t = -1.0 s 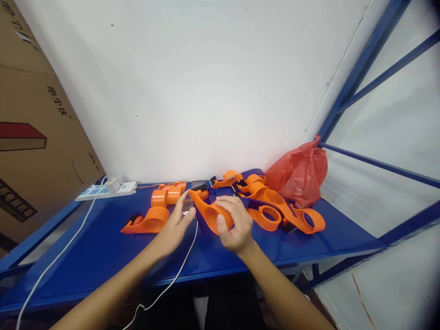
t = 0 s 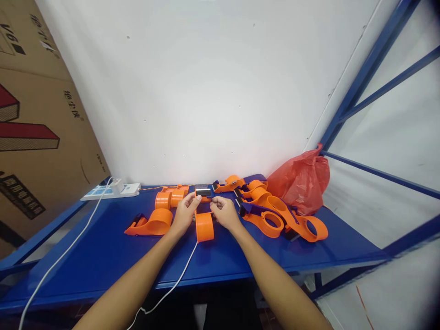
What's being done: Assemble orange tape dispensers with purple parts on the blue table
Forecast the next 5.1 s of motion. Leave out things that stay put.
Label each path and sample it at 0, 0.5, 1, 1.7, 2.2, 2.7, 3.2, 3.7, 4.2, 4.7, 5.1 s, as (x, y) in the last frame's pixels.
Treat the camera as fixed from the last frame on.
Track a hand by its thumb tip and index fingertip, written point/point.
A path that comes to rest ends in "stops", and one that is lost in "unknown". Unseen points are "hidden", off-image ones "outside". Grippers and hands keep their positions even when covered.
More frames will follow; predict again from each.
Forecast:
purple plastic flap: hidden hidden (204, 194) (222, 197) (224, 205) hidden hidden hidden hidden hidden hidden
left hand: (202, 195)/(204, 194) (204, 196)/(205, 195) (203, 196)/(204, 194) (192, 189)/(197, 196) (200, 194)/(201, 203) (200, 194)/(202, 201) (204, 198)/(205, 199) (206, 199)/(205, 200) (202, 196)/(201, 201) (205, 198)/(206, 204) (203, 196)/(201, 203)
right hand: (210, 203)/(210, 207) (212, 204)/(214, 210) (213, 203)/(214, 210) (227, 192)/(227, 181) (231, 203)/(226, 191) (224, 202)/(221, 198) (209, 203)/(208, 190) (208, 207)/(203, 198) (206, 206)/(203, 194) (210, 212)/(204, 199) (208, 208)/(203, 197)

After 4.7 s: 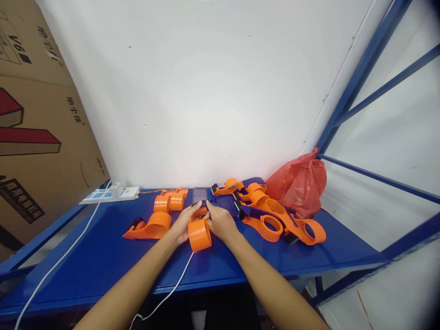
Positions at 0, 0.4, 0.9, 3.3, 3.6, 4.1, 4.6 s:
orange tape dispenser: (199, 228) (197, 229) (198, 233) (193, 226) (200, 231) (197, 230) (189, 227)
left hand: (204, 201)/(205, 207) (201, 199)/(199, 206) (201, 201)/(200, 207) (191, 195)/(191, 204) (201, 200)/(200, 206) (199, 198)/(196, 202) (190, 193)/(190, 203)
right hand: (208, 215)/(203, 202) (207, 211)/(202, 200) (210, 208)/(205, 205) (198, 214)/(197, 212) (209, 201)/(205, 199) (213, 198)/(212, 201) (210, 226)/(209, 227)

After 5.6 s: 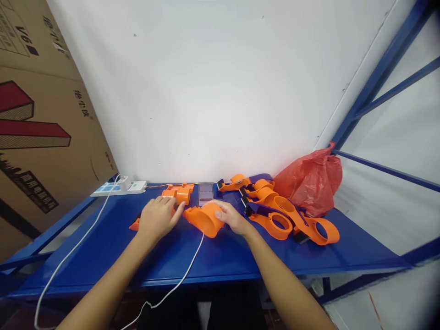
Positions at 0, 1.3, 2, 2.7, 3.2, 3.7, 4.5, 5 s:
orange tape dispenser: (143, 221) (230, 203) (219, 209) (212, 216) (209, 217) (211, 217) (214, 218) (214, 226)
orange tape dispenser: (206, 218) (168, 226) stops
purple plastic flap: hidden hidden hidden (211, 191) (212, 190) (235, 193) hidden hidden
left hand: (183, 203)/(175, 208) (217, 203)/(217, 192) (213, 187)/(216, 190) (208, 192)/(210, 194) (203, 189)/(207, 197) unknown
right hand: (214, 212)/(203, 209) (230, 191)/(226, 187) (220, 195)/(215, 189) (218, 199)/(213, 205) (217, 198)/(216, 208) (241, 192)/(239, 179) (220, 199)/(219, 185) (218, 203)/(214, 191)

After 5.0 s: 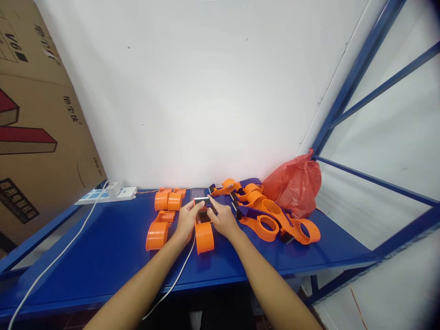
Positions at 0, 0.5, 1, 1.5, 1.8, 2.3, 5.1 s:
orange tape dispenser: (204, 229) (200, 225) (203, 228) (201, 228) (204, 230) (196, 223) (178, 215)
left hand: (205, 201)/(203, 207) (202, 198)/(204, 203) (205, 200)/(206, 204) (202, 197)/(202, 202) (205, 200)/(204, 207) (194, 194)/(194, 198) (172, 186)/(178, 190)
right hand: (209, 208)/(205, 195) (208, 209)/(203, 196) (211, 211)/(205, 201) (208, 209)/(205, 198) (210, 208)/(206, 201) (216, 206)/(214, 204) (209, 204)/(209, 208)

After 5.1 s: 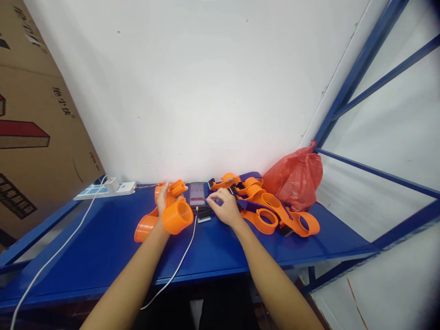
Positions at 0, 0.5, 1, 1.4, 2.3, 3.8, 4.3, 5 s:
orange tape dispenser: (176, 210) (184, 210) (193, 209) (198, 203) hidden (148, 225) stops
orange tape dispenser: (261, 219) (261, 219) (261, 219) (261, 219) (261, 219) (190, 215) (194, 219) (183, 218)
right hand: (208, 199)/(208, 202) (194, 213)/(193, 216) (191, 222)/(191, 201) (197, 208)/(198, 193) (158, 222)/(153, 214) (197, 194)/(196, 191) (202, 200)/(201, 203) (198, 200)/(197, 202)

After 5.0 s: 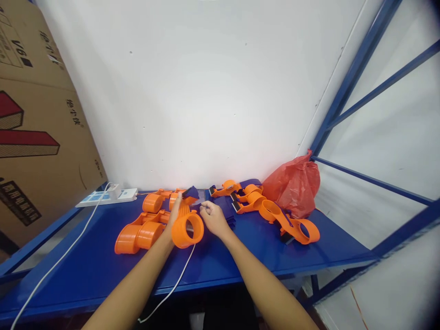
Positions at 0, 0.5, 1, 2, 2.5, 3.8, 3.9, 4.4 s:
orange tape dispenser: (187, 225) (200, 227) (202, 228) (195, 227) (197, 229) stops
purple plastic flap: (191, 193) (222, 200) hidden hidden hidden hidden hidden hidden
left hand: (182, 193)/(192, 204) (197, 197)/(200, 206) (201, 199)/(200, 207) (196, 197)/(196, 205) (199, 199)/(199, 206) stops
right hand: (201, 207)/(199, 208) (229, 201)/(225, 194) (211, 207)/(206, 196) (205, 209)/(199, 199) (207, 212)/(201, 201) (218, 201)/(216, 203) (217, 204)/(215, 206) (223, 204)/(222, 205)

